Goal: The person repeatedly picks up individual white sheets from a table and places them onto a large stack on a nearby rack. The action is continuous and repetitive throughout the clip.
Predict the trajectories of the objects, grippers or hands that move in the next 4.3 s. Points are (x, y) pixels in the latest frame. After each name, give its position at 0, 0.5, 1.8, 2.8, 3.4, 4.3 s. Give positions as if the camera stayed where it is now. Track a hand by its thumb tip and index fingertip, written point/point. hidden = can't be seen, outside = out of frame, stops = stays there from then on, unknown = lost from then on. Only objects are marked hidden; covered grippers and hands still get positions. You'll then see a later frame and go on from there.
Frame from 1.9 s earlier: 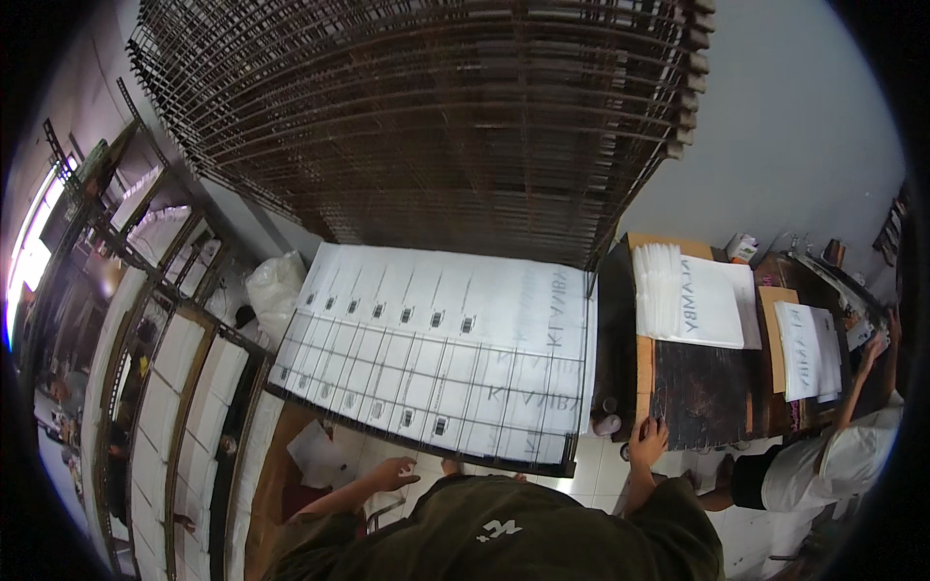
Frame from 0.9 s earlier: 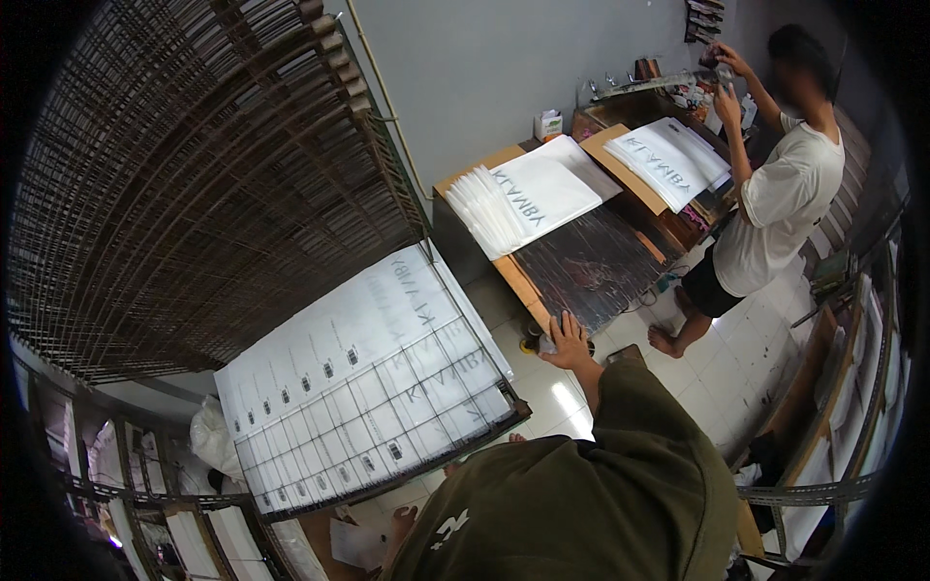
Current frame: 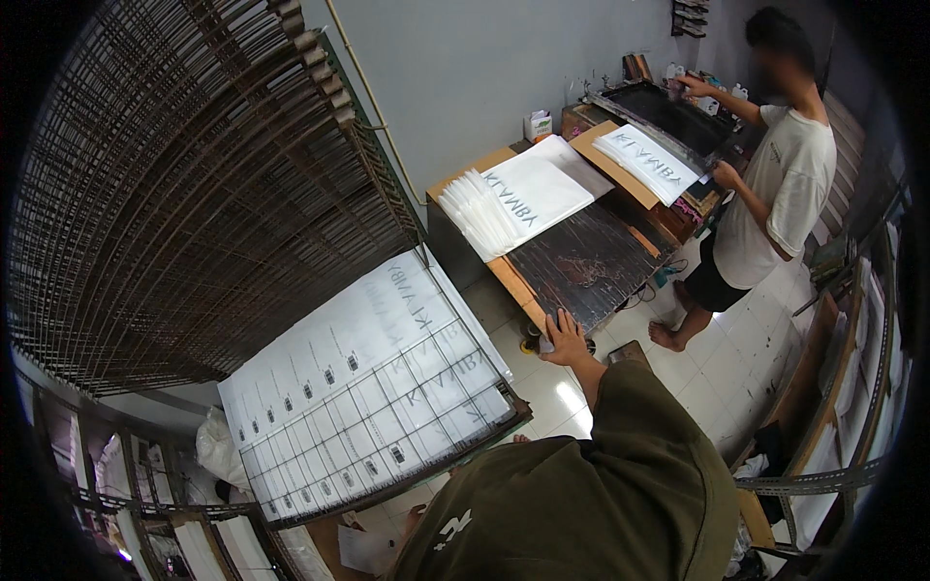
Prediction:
white printed plastic sheet: hidden hidden (663, 153) (599, 242) (577, 275) (237, 512)

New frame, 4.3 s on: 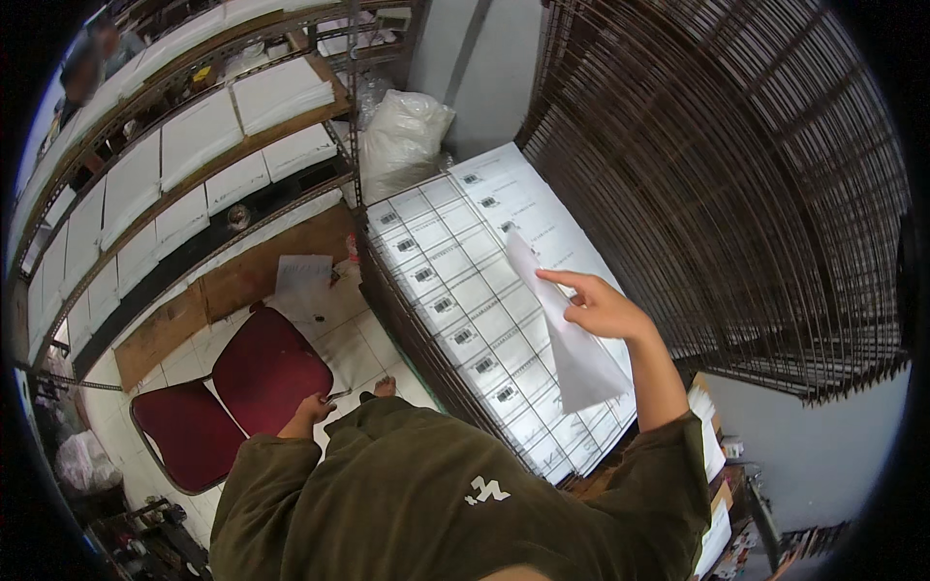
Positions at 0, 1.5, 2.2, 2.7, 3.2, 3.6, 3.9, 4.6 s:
white printed plastic sheet: (567, 331) (443, 240) stops
left hand: (336, 407)/(323, 398) (300, 382)/(289, 379) (299, 387)/(287, 383) (340, 369)/(335, 359) (399, 388)/(392, 373) (386, 399)/(382, 385) (456, 413)/(459, 397) (679, 471)/(665, 466)
right hand: (574, 311)/(543, 274) (484, 299)/(505, 278) (486, 299)/(506, 286) (582, 421)/(598, 422) (619, 504)/(602, 510) (597, 489)/(615, 487) (599, 496)/(605, 495) (692, 496)/(714, 494)

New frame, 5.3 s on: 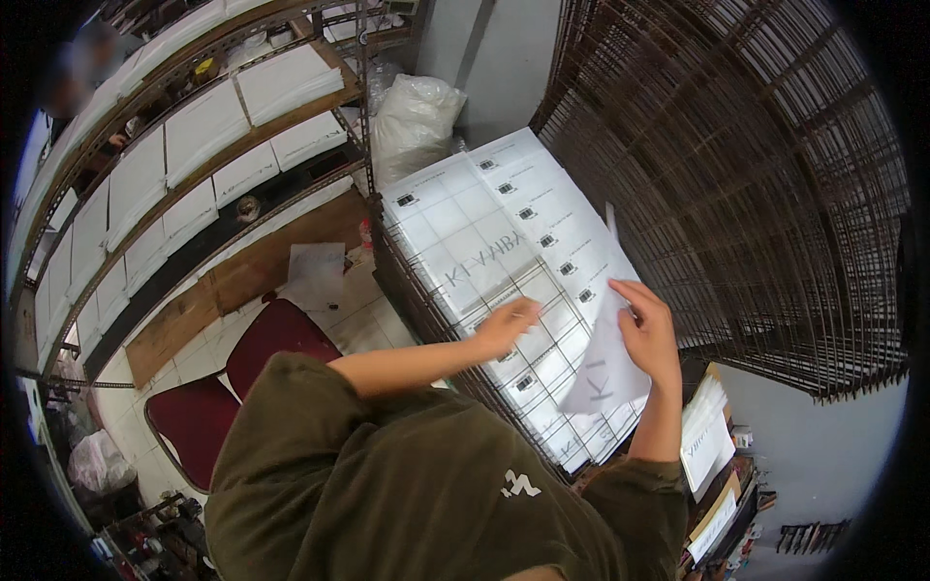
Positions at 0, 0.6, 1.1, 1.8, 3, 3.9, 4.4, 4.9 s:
white printed plastic sheet: (610, 341) (507, 234) (482, 262) (480, 259) (457, 216) stops
white printed plastic sheet: hidden hidden hidden hidden (650, 492) (674, 469) (584, 319) (548, 268)
left hand: (537, 316)/(541, 317) (321, 387)/(311, 385) (307, 360)/(297, 356) (311, 362)/(301, 357) (383, 372)/(376, 360) (372, 380)/(363, 370) (353, 353)/(346, 345) (343, 362)/(333, 357)
right hand: (631, 318)/(618, 286) (564, 300)/(583, 274) (508, 330)/(529, 311) (510, 321)/(534, 304) (618, 477)/(608, 468) (703, 449)/(728, 449) (592, 318)/(594, 271) (609, 324)/(628, 297)

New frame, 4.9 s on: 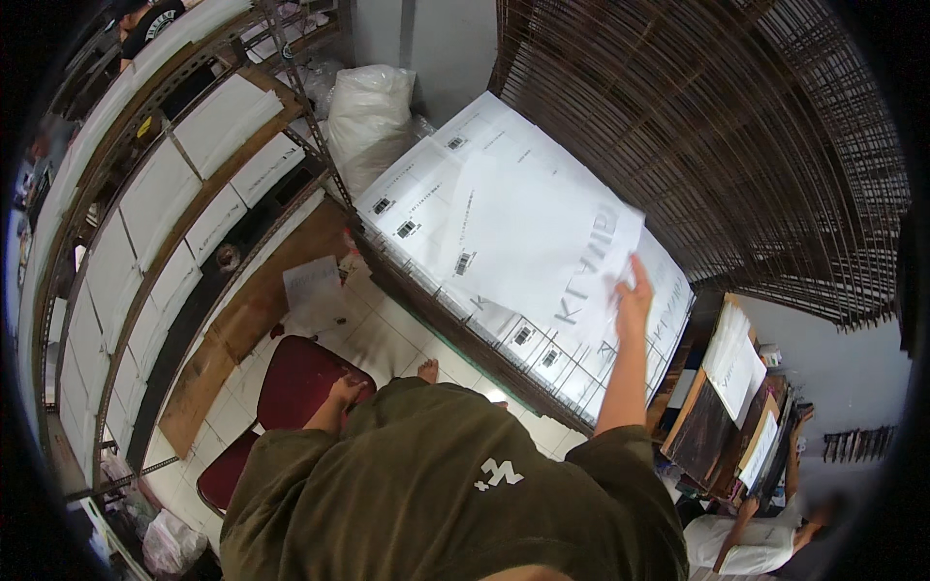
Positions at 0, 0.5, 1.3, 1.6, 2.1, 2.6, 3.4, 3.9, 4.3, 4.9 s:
white printed plastic sheet: (545, 247) (496, 275) stops
white printed plastic sheet: hidden hidden hidden hidden hidden (793, 474) (793, 474) (744, 452) (749, 417) (656, 365)
left hand: (365, 383)/(354, 380) (342, 379)/(331, 375) (352, 380)/(342, 375) (372, 372)/(360, 365) (443, 376)/(431, 364) (463, 383)/(452, 370) (430, 391)/(422, 378) (420, 393)/(414, 378) (441, 405)/(426, 395) (383, 399)/(373, 391)
right hand: (620, 288)/(633, 255) (547, 325)/(564, 304) (547, 322)/(570, 305) (589, 364)/(604, 355) (654, 428)/(664, 428) (638, 438)/(649, 434) (707, 435)/(697, 444) (687, 425)/(686, 430) (735, 380)/(752, 370) (639, 327)/(627, 274)

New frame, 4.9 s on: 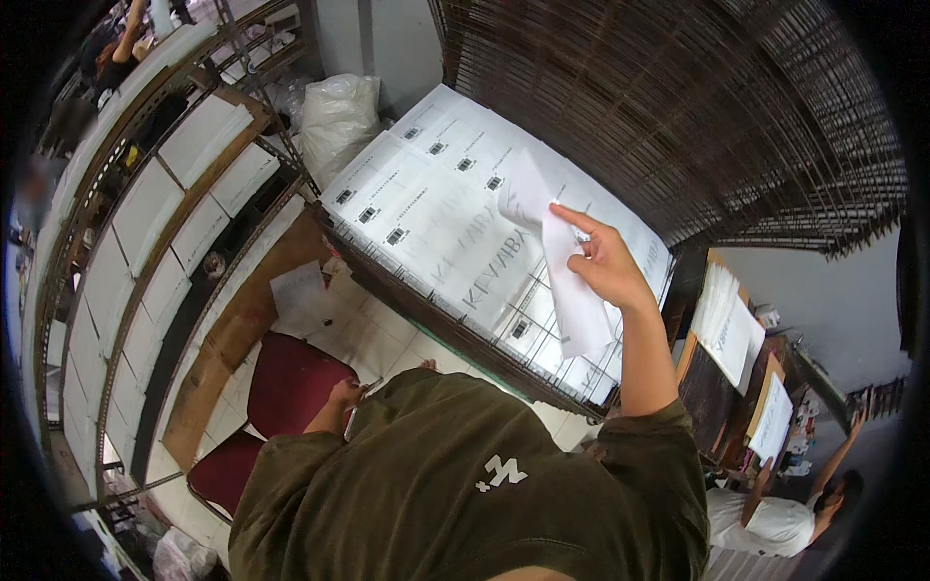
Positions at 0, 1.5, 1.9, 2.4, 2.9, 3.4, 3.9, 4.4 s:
white printed plastic sheet: (559, 261) (494, 269) stops
white printed plastic sheet: hidden hidden hidden (797, 421) (797, 421) (733, 387) (694, 322) (578, 205)
left hand: (364, 388)/(355, 381) (349, 375)/(339, 367) (382, 352)/(373, 343) (419, 355)/(411, 346) (446, 371)/(434, 362) (427, 393)/(414, 382) (415, 379)/(403, 372) (371, 381)/(360, 376)
right hand: (580, 263)/(558, 209) (550, 332)/(566, 315) (589, 411)/(604, 402) (635, 424)/(647, 423) (710, 407)/(702, 419) (708, 397)/(710, 402) (690, 293)/(691, 261) (653, 253)/(654, 199)

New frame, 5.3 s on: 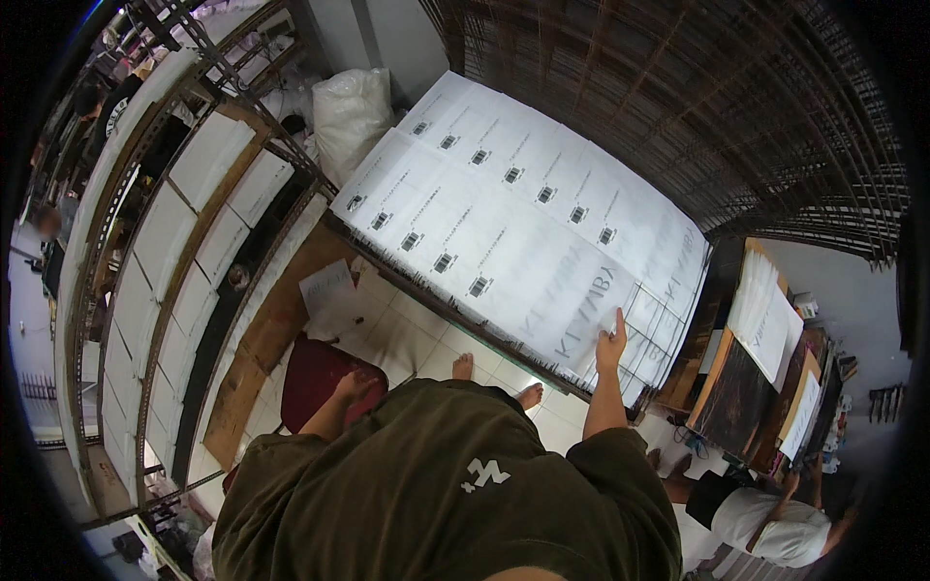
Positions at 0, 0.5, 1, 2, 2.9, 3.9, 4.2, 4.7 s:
white printed plastic sheet: hidden hidden hidden (784, 403) (712, 368) (583, 296) (576, 312) (577, 310)
left hand: (375, 380)/(363, 374) (381, 374)/(369, 370) (400, 368)/(389, 360) (473, 363)/(463, 349) (455, 392)/(444, 382) (403, 371)/(393, 363) (385, 378)/(374, 374) (392, 378)/(384, 371)
right hand: (603, 334)/(620, 308) (602, 335)/(619, 310) (626, 378)/(641, 369) (743, 414)/(735, 420) (746, 318)/(749, 300) (651, 346)/(662, 320) (634, 351)/(645, 327) (632, 352)/(644, 328)

